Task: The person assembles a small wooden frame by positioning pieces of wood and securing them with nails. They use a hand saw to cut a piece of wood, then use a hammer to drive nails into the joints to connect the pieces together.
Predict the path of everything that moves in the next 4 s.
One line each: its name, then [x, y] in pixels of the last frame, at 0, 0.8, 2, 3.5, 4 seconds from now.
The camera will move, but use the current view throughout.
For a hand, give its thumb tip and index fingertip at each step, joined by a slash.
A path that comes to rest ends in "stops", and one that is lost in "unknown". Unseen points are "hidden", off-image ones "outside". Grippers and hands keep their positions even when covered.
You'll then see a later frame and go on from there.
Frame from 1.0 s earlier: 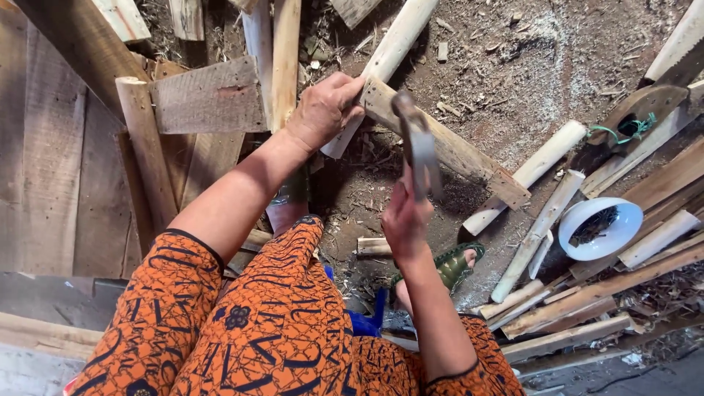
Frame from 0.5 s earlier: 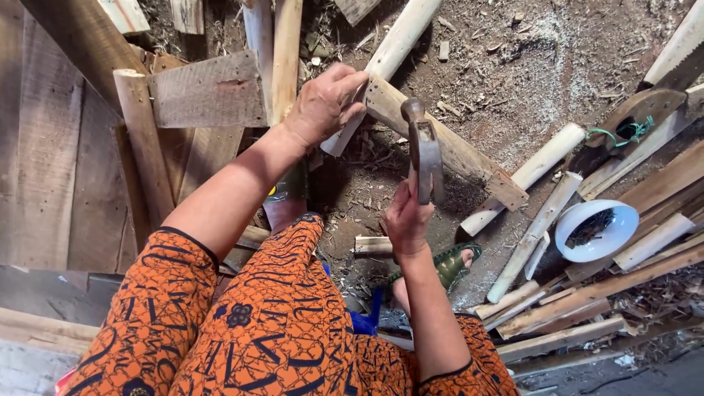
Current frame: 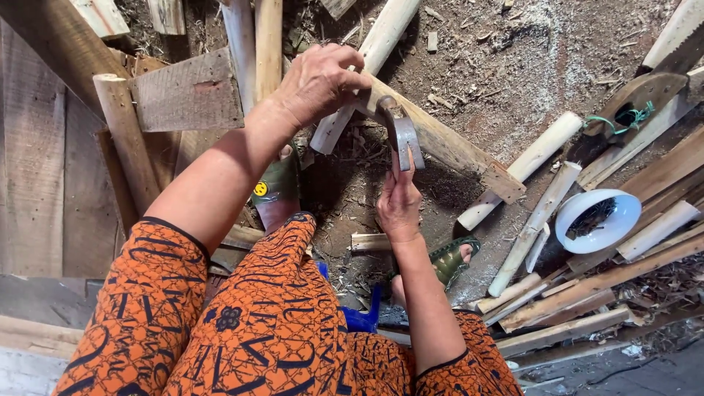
claw hammer: [403, 141] [377, 136] [386, 135] [406, 130] [456, 186]
left hand: [363, 104]/[373, 92] [342, 127]/[342, 82] [341, 129]/[343, 85] [339, 127]/[339, 87] [343, 128]/[337, 82]
right hand: [391, 176]/[407, 161] [371, 170]/[371, 162] [383, 183]/[385, 163] [388, 169]/[391, 134] [446, 223]/[442, 213]

